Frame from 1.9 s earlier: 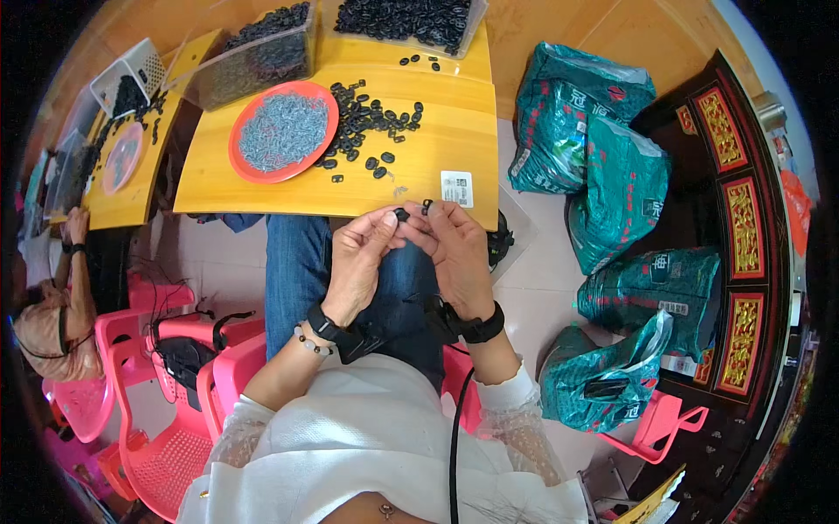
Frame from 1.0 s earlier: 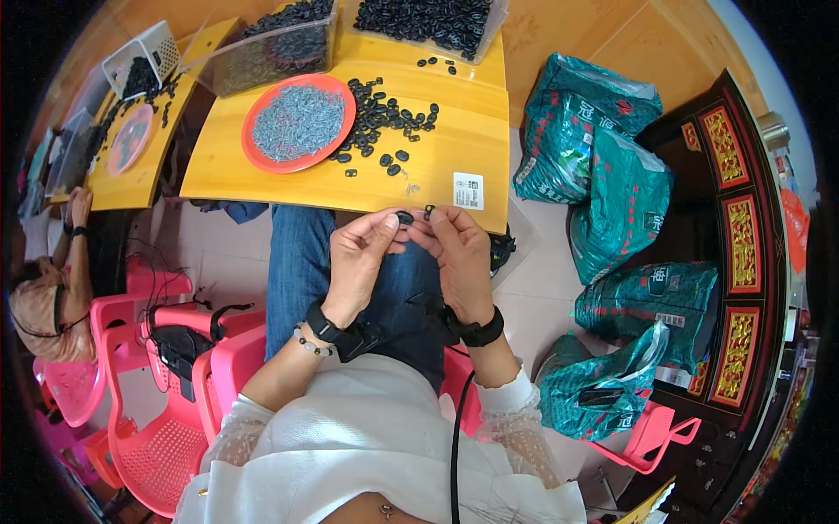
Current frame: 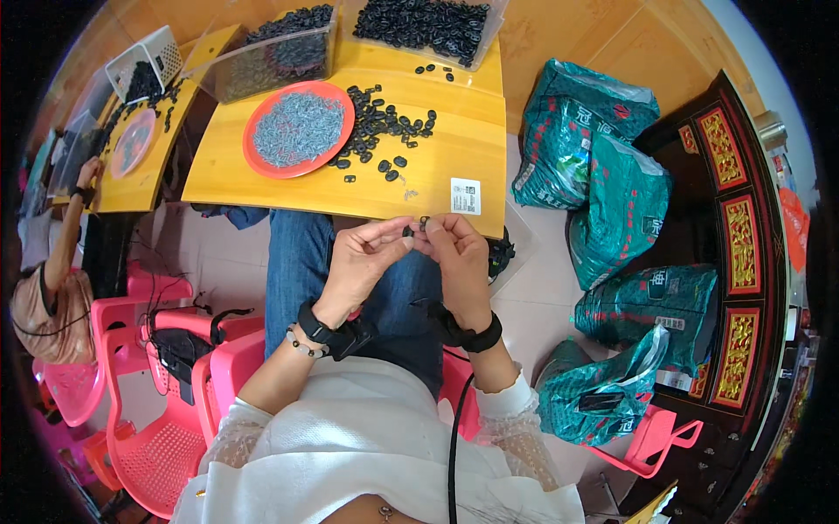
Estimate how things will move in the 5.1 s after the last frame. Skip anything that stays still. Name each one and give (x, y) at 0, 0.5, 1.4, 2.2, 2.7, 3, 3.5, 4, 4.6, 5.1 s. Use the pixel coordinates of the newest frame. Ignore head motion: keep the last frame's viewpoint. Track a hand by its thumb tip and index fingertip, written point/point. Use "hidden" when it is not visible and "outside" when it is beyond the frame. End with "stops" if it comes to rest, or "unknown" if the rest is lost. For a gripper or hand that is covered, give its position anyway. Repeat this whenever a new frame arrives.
black oval plastic shell: (408, 232) (405, 237) (397, 236) (400, 239) (400, 240) (405, 246) (408, 250) (410, 259) (410, 262) (413, 265)
small black plastic insert: (423, 223) (422, 224) (413, 234) (412, 238) (408, 238) (413, 245) hidden hidden hidden hidden
left hand: (406, 245)/(411, 220) (405, 248)/(412, 227) (394, 250)/(394, 217) (395, 252)/(396, 218) (392, 251)/(395, 224) (396, 259)/(401, 227) (401, 262)/(406, 232) (400, 271)/(412, 244) (400, 273)/(412, 249) (399, 274)/(414, 251)
right hand: (433, 223)/(424, 224) (431, 224)/(421, 226) (424, 232)/(417, 232) (418, 237)/(416, 237) (417, 238)/(410, 239) (422, 241)/(416, 244) (425, 244)/(414, 242) (426, 250)/(410, 261) (431, 256)/(408, 258) (430, 262)/(415, 270)

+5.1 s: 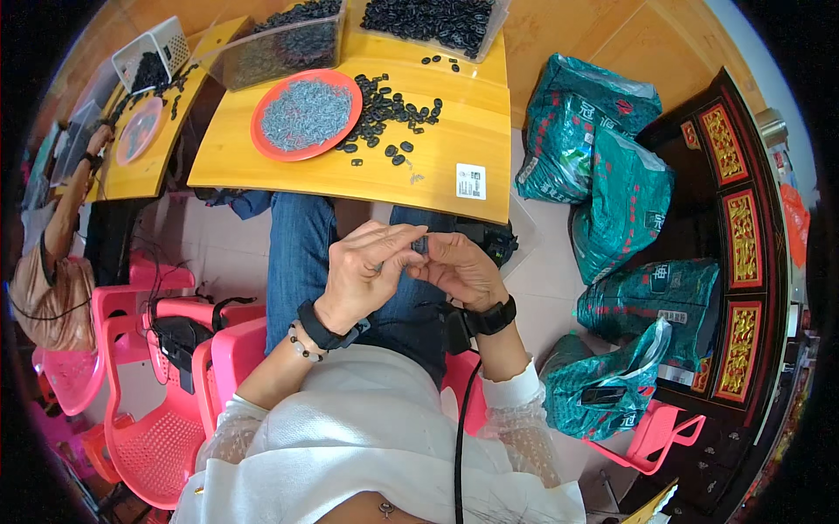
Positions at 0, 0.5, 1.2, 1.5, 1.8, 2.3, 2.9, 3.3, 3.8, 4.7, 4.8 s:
black oval plastic shell: (419, 245) (416, 239) (382, 187) (346, 160) hidden hidden hidden hidden hidden hidden hidden
small black plastic insert: (357, 162) (357, 162) (357, 162) (357, 162) (357, 162) (357, 162) (357, 162) (360, 165) (391, 177) (455, 203) (453, 204)
left hand: (406, 254)/(421, 230) (399, 247)/(415, 224) (373, 193)/(377, 171) (341, 162)/(349, 144) (315, 146)/(336, 139) (328, 167)/(344, 158) (354, 196)/(363, 188) (351, 202)/(360, 196) (356, 194)/(359, 187) (410, 189)/(404, 179) (408, 186)/(403, 180)
right hand: (437, 242)/(421, 250) (433, 240)/(418, 248) (395, 207)/(401, 194) (346, 169)/(355, 158) (332, 72)/(335, 77) outside (395, 173)/(396, 169) (371, 175)/(373, 169) (384, 164)/(389, 159) (461, 213)/(460, 208) (459, 212)/(459, 207)

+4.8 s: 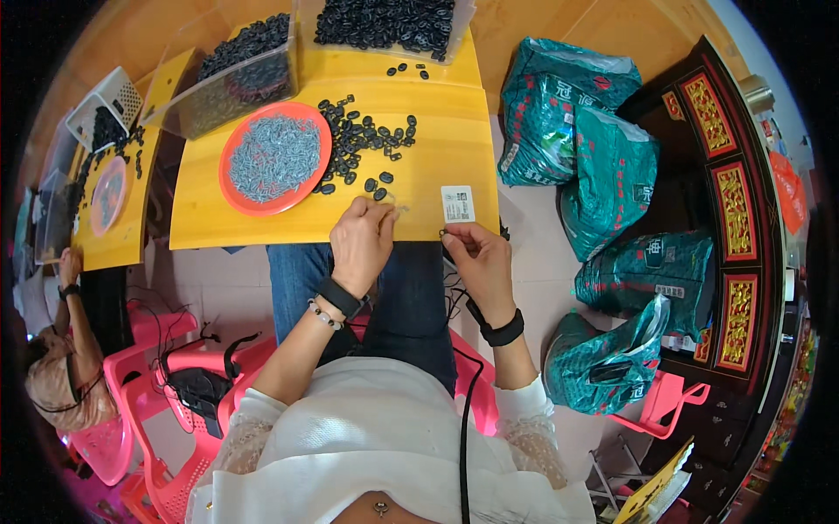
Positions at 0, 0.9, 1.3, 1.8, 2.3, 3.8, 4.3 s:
small black plastic insert: (443, 233) (436, 236) (435, 234) (408, 210) (394, 207) (400, 237) (403, 241)
left hand: (393, 217)/(388, 210) (389, 212)/(386, 205) (385, 210)/(384, 205) (372, 200)/(369, 200) (348, 205)/(354, 212) (388, 236)/(390, 243) (388, 239)/(391, 246)
right hand: (449, 238)/(449, 230) (442, 239)/(441, 231) (442, 238)/(442, 230) (413, 210)/(415, 205) (397, 209)/(397, 208) (407, 236)/(406, 229) (409, 241)/(409, 235)

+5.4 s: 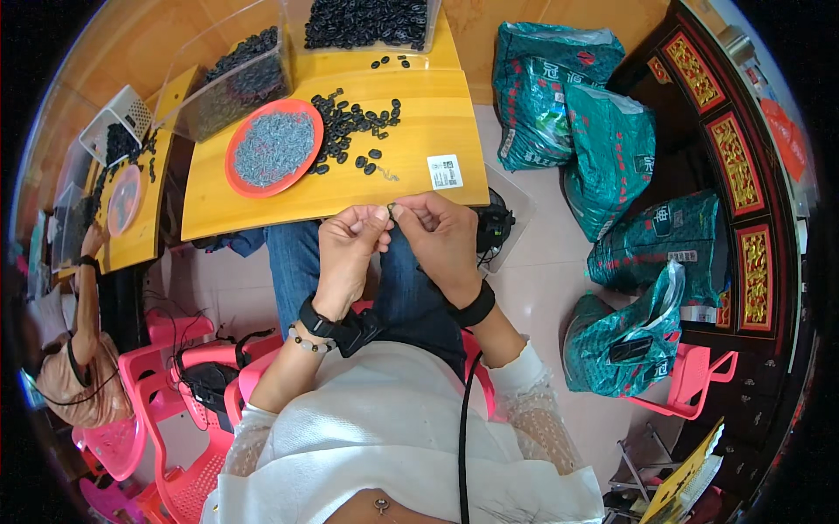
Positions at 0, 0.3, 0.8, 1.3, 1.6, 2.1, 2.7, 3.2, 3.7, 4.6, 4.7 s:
small black plastic insert: (391, 210) (395, 211) (398, 205) (390, 211) (392, 212) (397, 208) (424, 206) (421, 209) (417, 212) (408, 217) (408, 217)
black oval plastic shell: (321, 169) (321, 169) (321, 169) (321, 169) (321, 169) (321, 169) (321, 169) (321, 169) (326, 176) (335, 188) (335, 188)
small metal spring: hidden hidden hidden hidden hidden (389, 209) (416, 208) (412, 211) (409, 214) (401, 216) (401, 216)
left hand: (382, 210)/(387, 214) (388, 212)/(390, 215) (370, 202)/(388, 208) (378, 212)/(386, 214) (382, 214)/(388, 215) (368, 207)/(388, 213) (364, 189)/(354, 175) (367, 177)/(360, 169) (336, 187)/(334, 172) (337, 200)/(327, 186) (340, 198)/(325, 186)
right hand: (400, 209)/(400, 204) (403, 210)/(403, 206) (406, 205)/(405, 201) (400, 210)/(399, 207) (401, 210)/(401, 207) (405, 209)/(404, 203) (431, 206)/(427, 200) unknown

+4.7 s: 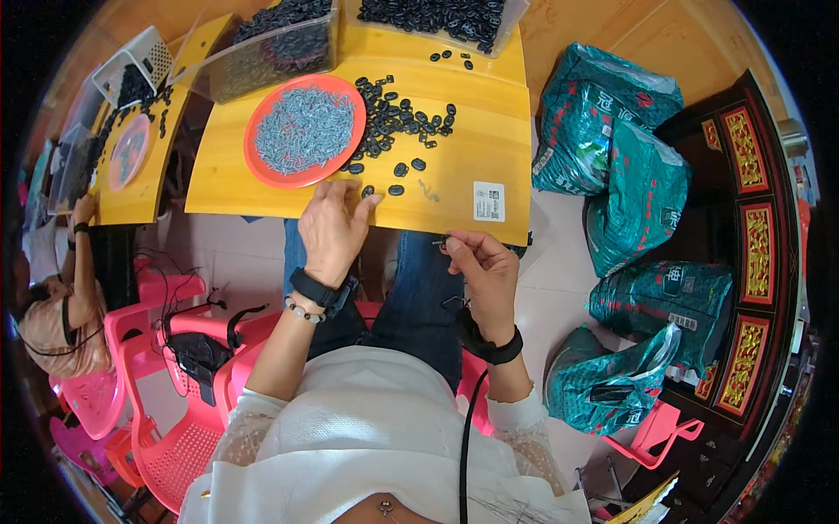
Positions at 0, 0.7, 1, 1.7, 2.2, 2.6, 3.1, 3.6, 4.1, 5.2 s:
small black plastic insert: (443, 245) (444, 246) (442, 247) (440, 250) (440, 251) (440, 249) (440, 231) (435, 240) (431, 246) (427, 225)
black oval plastic shell: (367, 191) (365, 196) (365, 196) (367, 196) (371, 199) (370, 197) (404, 229) (412, 246) (412, 249) (415, 230)
left hand: (370, 201)/(355, 184) (363, 205)/(362, 185) (374, 201)/(353, 187) (377, 203)/(368, 187) (379, 216)/(360, 196) (362, 209)/(371, 188) (401, 246)/(400, 216) (409, 261)/(411, 235) (408, 264)/(409, 237) (422, 241)/(417, 220)
right hand: (453, 245)/(449, 235) (453, 246)/(449, 236) (452, 247)/(448, 237) (449, 249)/(446, 239) (448, 249)/(444, 239) (449, 250)/(445, 240) (449, 236)/(448, 225) (443, 246)/(444, 236) (440, 251)/(441, 241) (432, 234)/(429, 221)

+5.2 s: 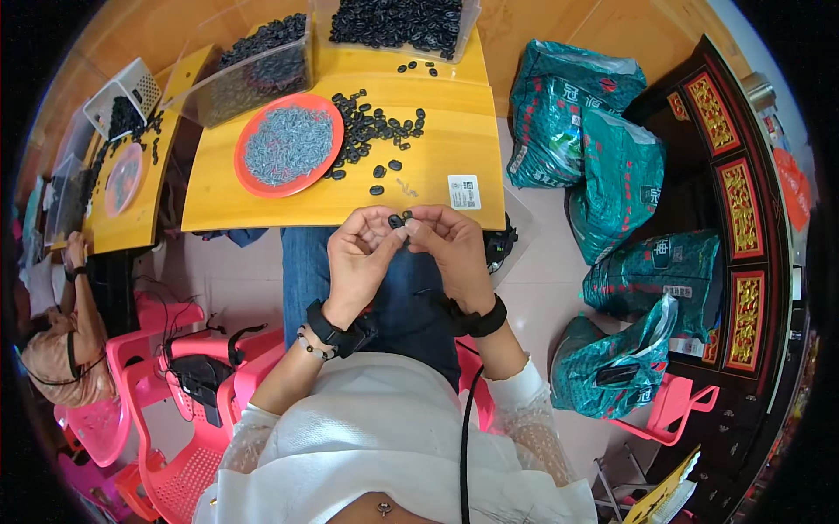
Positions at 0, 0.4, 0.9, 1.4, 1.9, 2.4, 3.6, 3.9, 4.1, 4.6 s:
small black plastic insert: (406, 216) (400, 212) (404, 208) (398, 214) (394, 224) (387, 222) (390, 234) (390, 240) hidden hidden
left hand: (403, 231)/(396, 212) (395, 229)/(387, 215) (389, 228)/(386, 210) (389, 229)/(394, 222) (373, 223)/(375, 225) (369, 223)/(371, 224) (370, 230)/(373, 236) (369, 236)/(375, 248) (352, 234)/(360, 250) (366, 243)/(373, 257)
right hand: (412, 223)/(409, 213) (405, 217)/(403, 209) (407, 215)/(403, 211) (400, 220)/(402, 210) (400, 224)/(397, 217) (394, 222)/(393, 218) (396, 236)/(399, 232) (394, 245)/(396, 241) (409, 245)/(408, 243) (407, 248)/(407, 244)

